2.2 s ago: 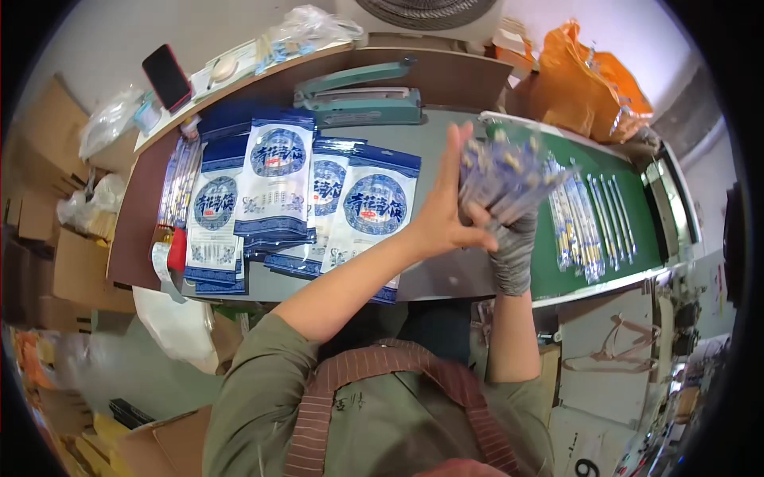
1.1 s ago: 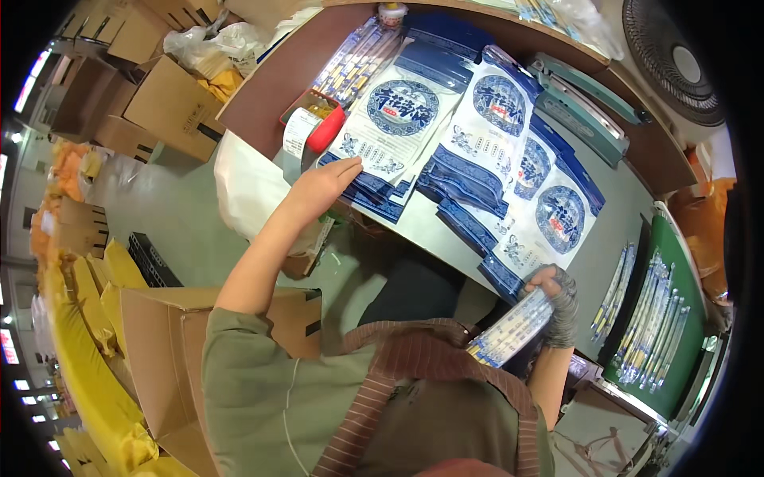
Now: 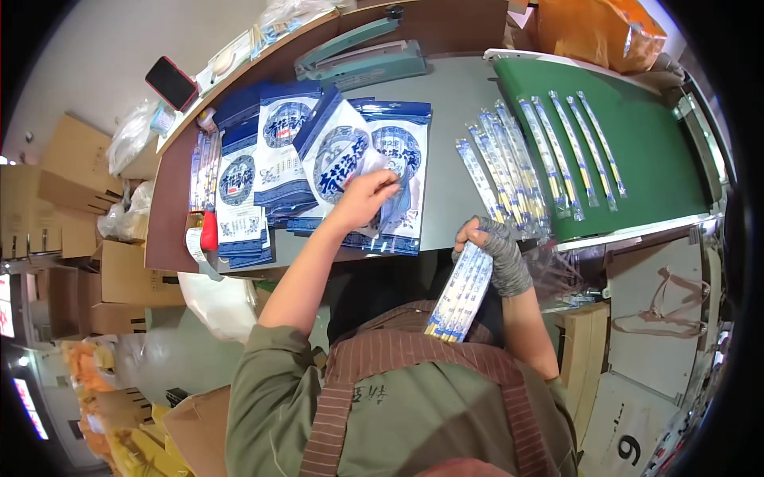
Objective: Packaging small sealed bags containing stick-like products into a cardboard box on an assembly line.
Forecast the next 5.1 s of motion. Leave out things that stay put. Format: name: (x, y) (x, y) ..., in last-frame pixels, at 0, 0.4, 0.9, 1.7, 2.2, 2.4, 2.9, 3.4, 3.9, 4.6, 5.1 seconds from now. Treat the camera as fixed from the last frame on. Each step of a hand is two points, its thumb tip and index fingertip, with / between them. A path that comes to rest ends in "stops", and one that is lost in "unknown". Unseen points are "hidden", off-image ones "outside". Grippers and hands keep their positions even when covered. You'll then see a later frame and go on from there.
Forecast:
bundle of wrapped chopsticks: (461, 290) (453, 286) (436, 277) (433, 235) hidden hidden hidden hidden hidden hidden hidden
blue and white chopstick bag: (346, 161) (381, 163) (387, 162) (441, 216) (421, 76) (369, 155) (336, 159) (371, 168) (385, 266) (170, 412) (271, 423)
filled blue and white chopstick bags: (400, 191) (400, 191) (400, 191) (400, 191) (400, 191) (400, 191) (400, 191) (413, 159) (414, 241) (191, 442) (289, 461)
bundle of wrapped chopsticks: (507, 171) (507, 171) (507, 171) (507, 171) (507, 171) (507, 171) (507, 171) (507, 171) (507, 171) (507, 171) (452, 161)
left hand: (400, 188)/(394, 187) (422, 224)/(437, 207) (423, 210)/(421, 190) (419, 204)/(438, 190) (330, 44)/(333, 40) (319, 148)/(330, 136) (331, 232)/(333, 213) (353, 228)/(355, 219) (348, 225)/(388, 233) (159, 435)/(162, 419) (268, 422)/(280, 418)
right hand: (473, 232)/(464, 239) (463, 229)/(455, 229) (427, 222)/(431, 215) (453, 215)/(475, 188) outside (438, 123)/(434, 102) (400, 170)/(429, 154) (387, 178)/(415, 164) (408, 263)/(406, 257) (388, 153)/(381, 145) (264, 272)/(253, 264)

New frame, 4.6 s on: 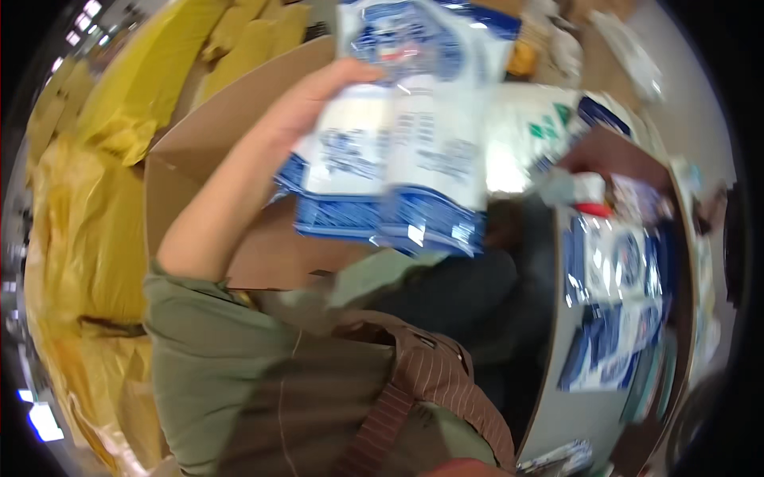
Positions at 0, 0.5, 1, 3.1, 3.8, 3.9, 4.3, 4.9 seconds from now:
blue and white chopstick bag: (436, 131) (321, 188) hidden hidden hidden hidden hidden hidden
filled blue and white chopstick bags: (346, 137) (262, 197) hidden hidden hidden hidden hidden hidden
bundle of wrapped chopsticks: (559, 458) (572, 426) (582, 394) (529, 403) (516, 420) (513, 424) (514, 436) (510, 422)
blue and white chopstick bag: (615, 262) (615, 262) (615, 262) (615, 262) (604, 246) (606, 250) (597, 392) (587, 399)
left hand: (370, 80)/(397, 88) (319, 177)/(321, 189) (285, 96)/(285, 94) (556, 246)/(572, 254) (568, 245)/(577, 243) (589, 252)/(591, 251) (547, 406)/(553, 409) (537, 419)/(548, 426)
right hand: (583, 369)/(589, 363) (514, 217)/(522, 204) (578, 365)/(596, 372) (585, 394)/(575, 391) (573, 422)/(564, 418) (570, 428)/(562, 423) (560, 439)/(557, 433) (515, 425)/(532, 427)

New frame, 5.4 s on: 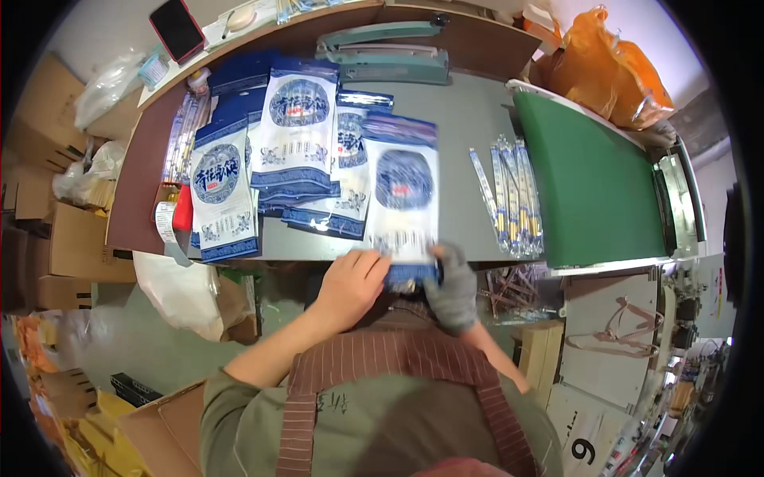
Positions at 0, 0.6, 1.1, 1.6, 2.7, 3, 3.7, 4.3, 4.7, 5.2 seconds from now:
blue and white chopstick bag: (401, 200) (441, 106) (333, 121) (334, 128) stops
bundle of wrapped chopsticks: (511, 197) (511, 197) (504, 172) (492, 187) (426, 281) (397, 282) (412, 292) (416, 287) (421, 285) (435, 295)
blue and white chopstick bag: (222, 187) (222, 187) (222, 187) (222, 187) (222, 187) (193, 207) (232, 173) (418, 173) (417, 174) (417, 181)
left hand: (382, 275)/(389, 258) (378, 28)/(386, 22) (331, 188)/(357, 171) (489, 155)/(465, 150) (395, 293)/(400, 259) (224, 269)/(224, 250) (294, 188)/(293, 182) (413, 213)/(413, 209) (408, 241)/(407, 232) (426, 298)/(414, 271)
right hand: (429, 266)/(436, 241) (496, 54)/(494, 55) (486, 176)/(514, 153) (504, 163)/(516, 167) (412, 224)/(405, 221) (377, 221)/(373, 220) (408, 231)/(401, 230) (416, 230)/(419, 219) (418, 233)/(423, 218) (449, 239)/(451, 230)

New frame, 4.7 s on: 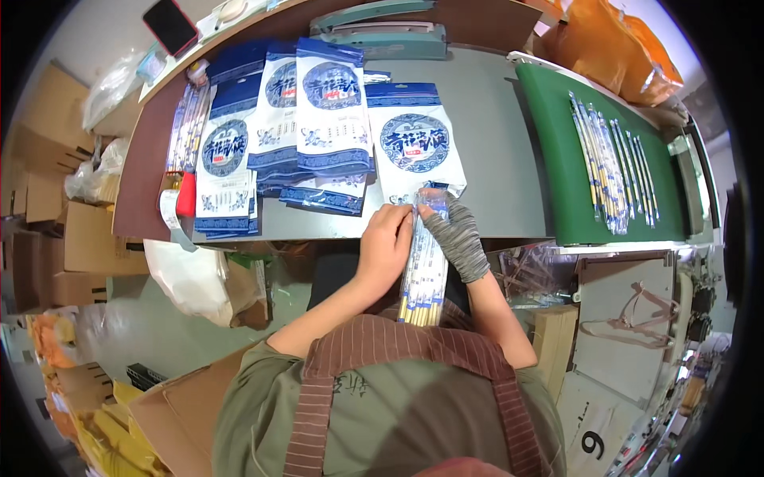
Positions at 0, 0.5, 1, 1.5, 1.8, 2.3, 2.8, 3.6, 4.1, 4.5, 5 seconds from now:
bundle of wrapped chopsticks: (425, 265) (439, 275) (457, 285) (444, 271) (457, 280) (461, 288) (444, 279) (406, 265) hidden hidden hidden
blue and white chopstick bag: (415, 149) (417, 157) (421, 150) (441, 157) (449, 160) (445, 167) (434, 154) (403, 166) (432, 92) (439, 4) (400, 122)
bundle of wrapped chopsticks: (605, 165) (605, 165) (605, 165) (605, 165) (605, 165) (605, 165) (605, 165) (605, 165) (605, 165) (605, 165) (515, 156)
left hand: (409, 218)/(409, 209) (428, 277)/(416, 250) (436, 231)/(432, 214) (428, 216)/(424, 216) (441, 218)/(434, 215) (449, 230)/(448, 226) (435, 222)/(436, 216) (394, 234)/(399, 226) (445, 35)/outside outside (438, 194)/(444, 161)
right hand: (420, 210)/(426, 195) (451, 216)/(455, 207) (478, 239)/(480, 229) (459, 225)/(458, 213) (488, 234)/(487, 223) (487, 238)/(486, 230) (450, 232)/(445, 223) (415, 245)/(433, 218) (462, 14)/(465, 17) outside (499, 171)/(535, 152)

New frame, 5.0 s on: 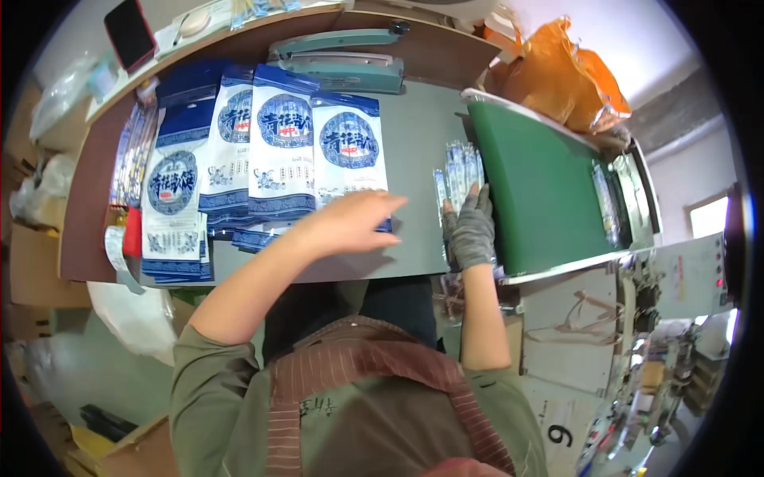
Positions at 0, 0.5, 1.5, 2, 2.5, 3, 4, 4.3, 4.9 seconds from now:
bundle of wrapped chopsticks: (461, 191) (435, 185) (404, 292) (353, 311) (360, 317) (390, 317) (408, 306) stops
blue and white chopstick bag: (173, 197) (173, 197) (173, 197) (168, 227) (162, 198) (225, 161) (392, 182) (414, 184) (406, 182)
left hand: (391, 236)/(395, 202) (452, 164)/(429, 164) (415, 321)/(425, 302) (173, 300)/(176, 279) (174, 233)/(167, 233) (254, 195)/(248, 180) (384, 238)/(382, 241) (394, 251)/(395, 244) (375, 243)/(376, 232)
right hand: (445, 206)/(480, 186) (447, 171)/(444, 167) (406, 245)/(395, 226) (357, 241)/(354, 239) (370, 250)/(364, 247) (398, 259)/(389, 255) (399, 244)/(393, 245) (393, 246)/(386, 244) (390, 246)/(383, 243)

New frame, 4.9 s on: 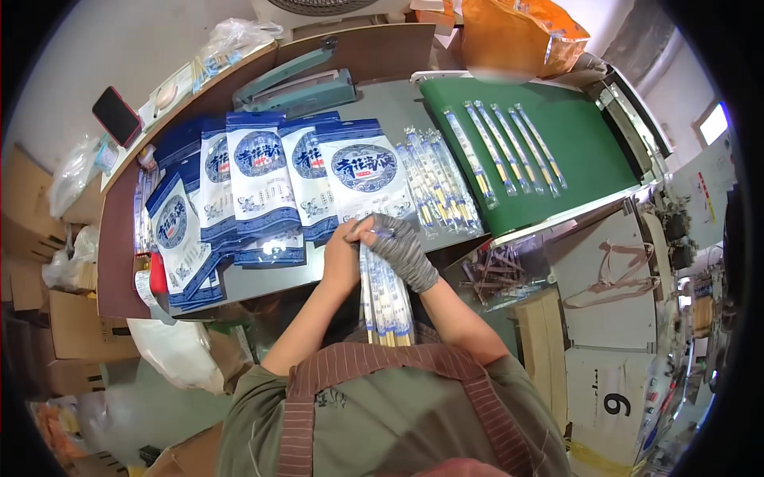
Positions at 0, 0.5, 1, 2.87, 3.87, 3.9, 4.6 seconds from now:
bundle of wrapped chopsticks: (384, 290) (389, 309) (370, 324) (363, 271) hidden hidden hidden
blue and white chopstick bag: (366, 176) (356, 197) (366, 233) (398, 208) (321, 98) (318, 87) (295, 158)
left hand: (362, 241)/(361, 231) (367, 265)/(368, 256) (340, 300)/(340, 271) (335, 247)/(335, 223) (269, 51)/(281, 54) (259, 44)/(270, 43) (315, 220)/(316, 198)
right hand: (365, 239)/(361, 237) (373, 267)/(373, 260) (371, 317)/(365, 300) (407, 274)/(414, 242) (366, 36)/(359, 36) (360, 30)/(352, 29) (422, 177)/(452, 150)

